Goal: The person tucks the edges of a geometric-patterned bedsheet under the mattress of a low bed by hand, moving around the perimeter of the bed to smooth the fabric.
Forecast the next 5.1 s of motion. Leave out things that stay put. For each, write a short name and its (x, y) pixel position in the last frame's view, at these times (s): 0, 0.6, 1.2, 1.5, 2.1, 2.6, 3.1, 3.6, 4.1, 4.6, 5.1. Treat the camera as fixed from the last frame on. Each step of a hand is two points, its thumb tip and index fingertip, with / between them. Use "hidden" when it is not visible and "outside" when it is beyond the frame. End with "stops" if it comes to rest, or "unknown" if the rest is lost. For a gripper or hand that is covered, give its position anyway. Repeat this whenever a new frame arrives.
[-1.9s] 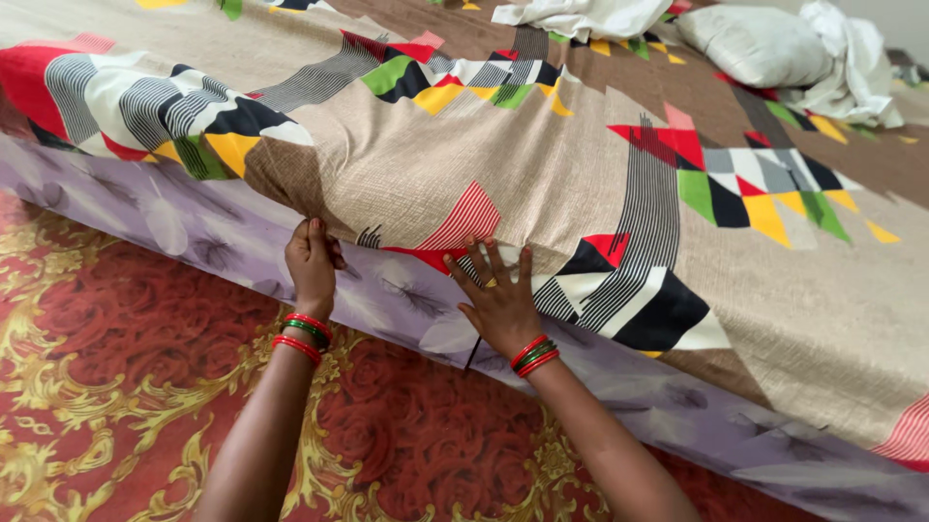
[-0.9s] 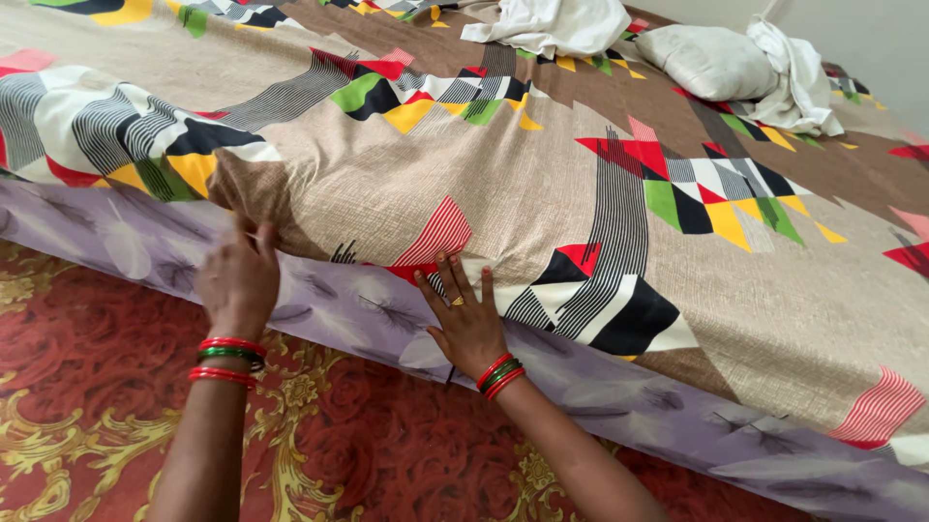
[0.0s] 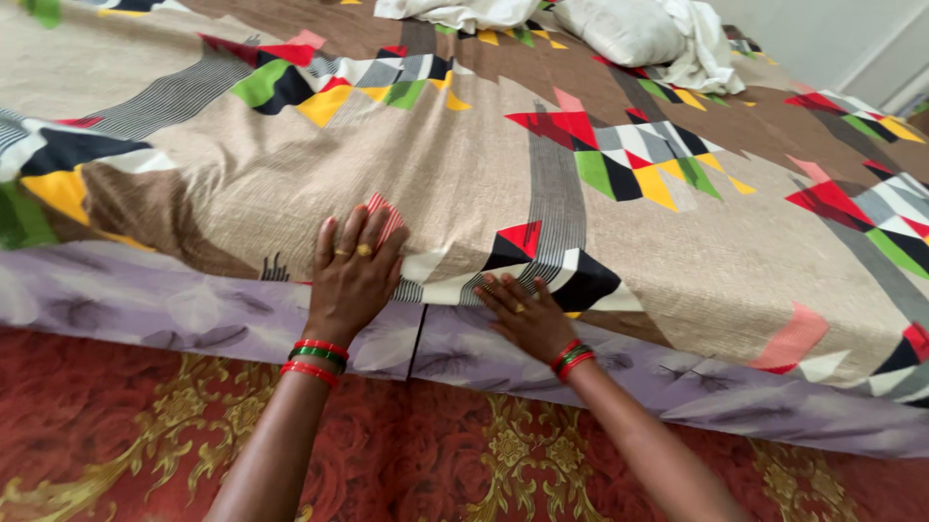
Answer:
geometric-patterned bedsheet: (443, 141) (465, 148) (452, 141) (458, 145) (501, 134) (497, 141) (451, 130) (396, 141) (372, 122) (357, 123) (364, 141)
left hand: (399, 255)/(400, 229) (427, 285)/(399, 233) (409, 280)/(401, 228) (470, 292)/(491, 253) (470, 281)/(485, 243) (465, 263)/(461, 220) (327, 214)/(308, 214) (249, 201)/(229, 201) (159, 176)/(147, 167) (92, 211)/(88, 215) (137, 236)/(150, 245)
right hand: (487, 320)/(473, 288) (498, 326)/(474, 303) (492, 318)/(480, 286) (486, 330)/(477, 295) (520, 296)/(537, 244) (518, 298)/(536, 245) (507, 299)/(523, 246) (434, 284)/(447, 233) (309, 309)/(294, 237) (310, 311)/(289, 248) (308, 313)/(292, 252)

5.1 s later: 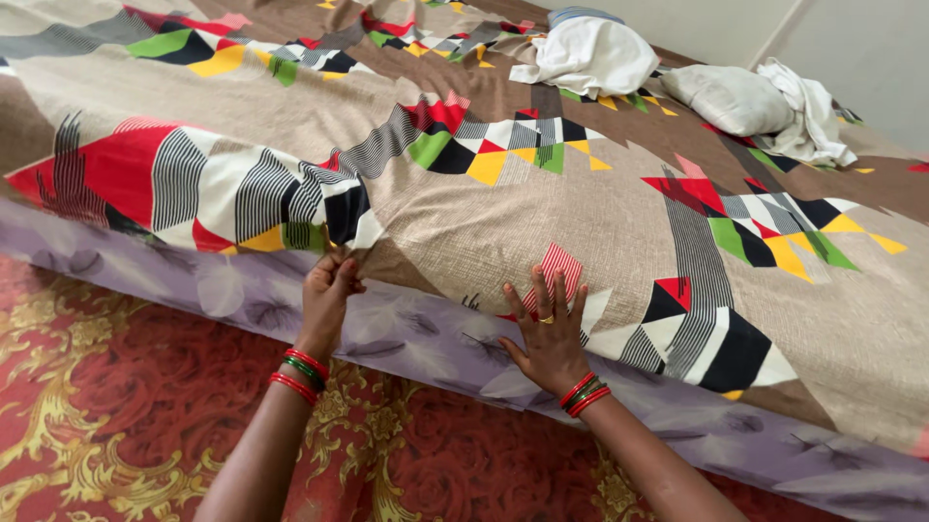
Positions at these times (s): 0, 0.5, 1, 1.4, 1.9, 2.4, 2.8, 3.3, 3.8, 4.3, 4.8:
left hand: (352, 263)/(358, 272) (314, 242)/(366, 227) (378, 258)/(370, 237) (355, 257)/(342, 262) (330, 245)/(326, 257) (337, 252)/(324, 265) (319, 203)/(294, 189) (272, 240)/(256, 240) (334, 216)/(318, 223) (305, 257)/(325, 253) (168, 214)/(211, 198)
right hand: (497, 340)/(507, 286) (521, 346)/(508, 333) (554, 306)/(546, 292) (551, 309)/(544, 297) (553, 305)/(544, 299) (458, 326)/(452, 287) (481, 286)/(438, 271) (461, 296)/(431, 284) (463, 299)/(435, 284) (486, 274)/(457, 254) (494, 281)/(454, 248)

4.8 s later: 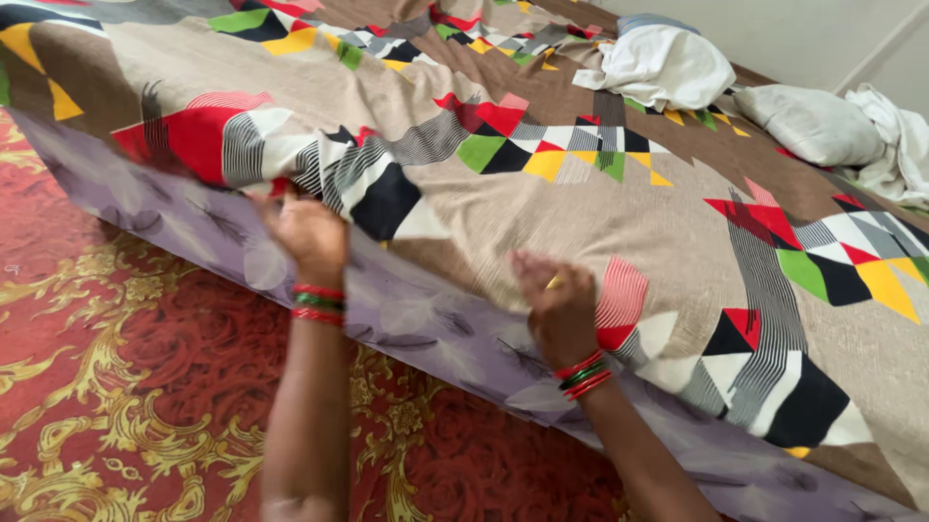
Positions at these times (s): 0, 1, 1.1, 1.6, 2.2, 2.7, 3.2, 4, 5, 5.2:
geometric-patterned bedsheet: (627, 200) (637, 193) (638, 200) (659, 201) (692, 209) (707, 214) (704, 213) (712, 210) (725, 214) (751, 223)
left hand: (244, 185)/(285, 174) (511, 290)/(539, 261) (513, 286)/(541, 267) (522, 313)/(539, 273) (656, 330)/(699, 311) (653, 339)/(688, 321) (655, 345)/(659, 346) (692, 365)/(720, 363) (657, 314)/(669, 285) (654, 316)/(665, 289)
right hand: (549, 287)/(513, 249) (583, 368)/(581, 346) (682, 361)/(633, 350) (653, 357)/(642, 353) (661, 361)/(630, 366) (773, 381)/(758, 351) (749, 383)/(723, 366) (803, 402)/(783, 388) (772, 426)/(780, 407) (810, 392)/(819, 377)

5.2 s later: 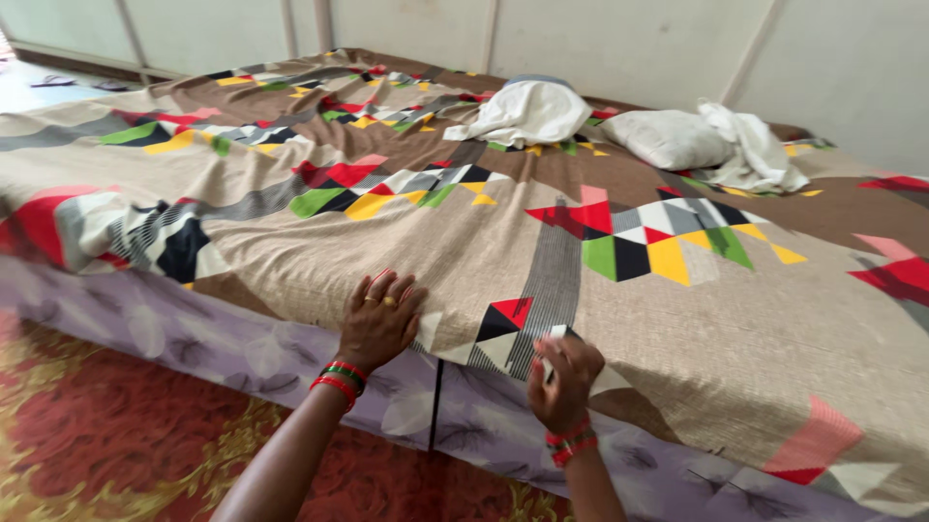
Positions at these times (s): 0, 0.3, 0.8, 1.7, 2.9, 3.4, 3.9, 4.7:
geometric-patterned bedsheet: (464, 220) (462, 217) (450, 220) (418, 219) (391, 218) (359, 213) (345, 208) (342, 213)
left hand: (416, 314)/(421, 288) (410, 313)/(415, 282) (408, 321)/(412, 286) (325, 330)/(343, 291) (261, 290)/(274, 285) (286, 306)/(288, 317) (218, 288)/(234, 310) (224, 305)/(231, 331)
right hand: (535, 361)/(540, 346) (438, 316)/(454, 292) (434, 329)/(453, 296) (394, 325)/(421, 284) (361, 328)/(329, 300) (267, 331)/(259, 281) (285, 311)/(247, 291) (241, 308)/(209, 275)

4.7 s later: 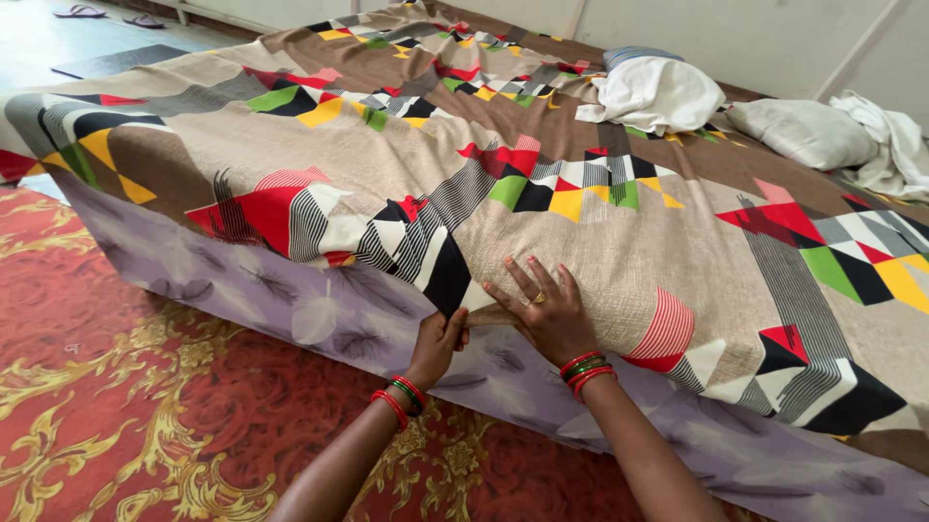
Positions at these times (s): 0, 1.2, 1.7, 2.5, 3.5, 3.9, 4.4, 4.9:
geometric-patterned bedsheet: (636, 220) (630, 217) (631, 216) (642, 218) (652, 223) (656, 217) (668, 227) (671, 225)
left hand: (464, 310)/(463, 336) (374, 240)/(362, 243) (335, 280)/(329, 285) (428, 282)/(429, 299) (422, 306)/(417, 325) (429, 305)/(437, 321) (515, 298)/(522, 296) (514, 297)/(521, 300)
right hand: (507, 317)/(486, 283) (511, 318)/(481, 301) (506, 320)/(479, 303) (505, 326)/(478, 311) (581, 326)/(550, 306) (569, 333)/(536, 321) (567, 345)/(541, 329) (667, 341)/(632, 335)

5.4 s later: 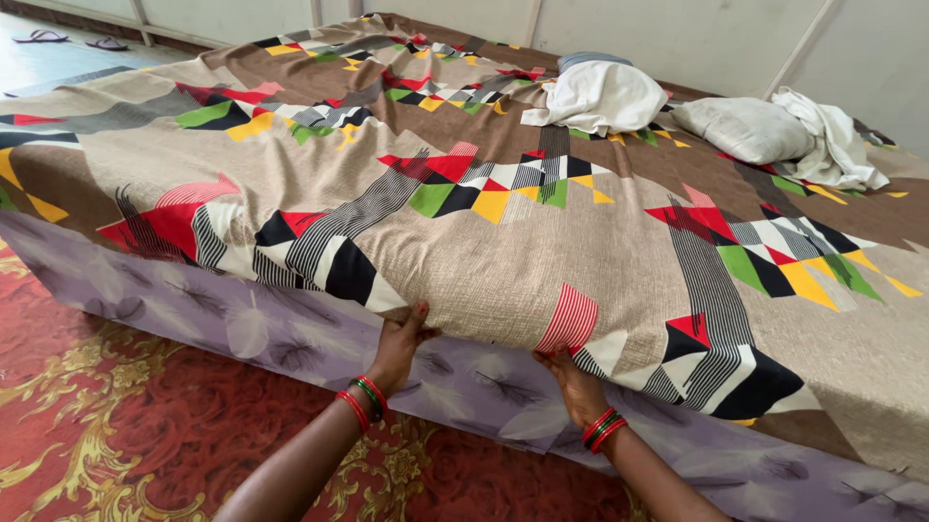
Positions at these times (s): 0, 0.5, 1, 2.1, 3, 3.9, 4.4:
geometric-patterned bedsheet: (573, 220) (564, 220) (551, 220) (547, 224) (531, 223) (525, 224) (521, 224)
left hand: (419, 308)/(433, 308) (473, 313)/(476, 304) (465, 315)/(476, 311) (349, 310)/(356, 309) (263, 284)/(274, 282) (276, 269)/(266, 251) (247, 238)/(245, 225)
right hand: (562, 345)/(545, 344) (561, 345)/(544, 339) (461, 381)/(451, 337) (427, 339)/(453, 302) (413, 307)/(394, 283) (434, 311)/(415, 266) (436, 310)/(409, 275)

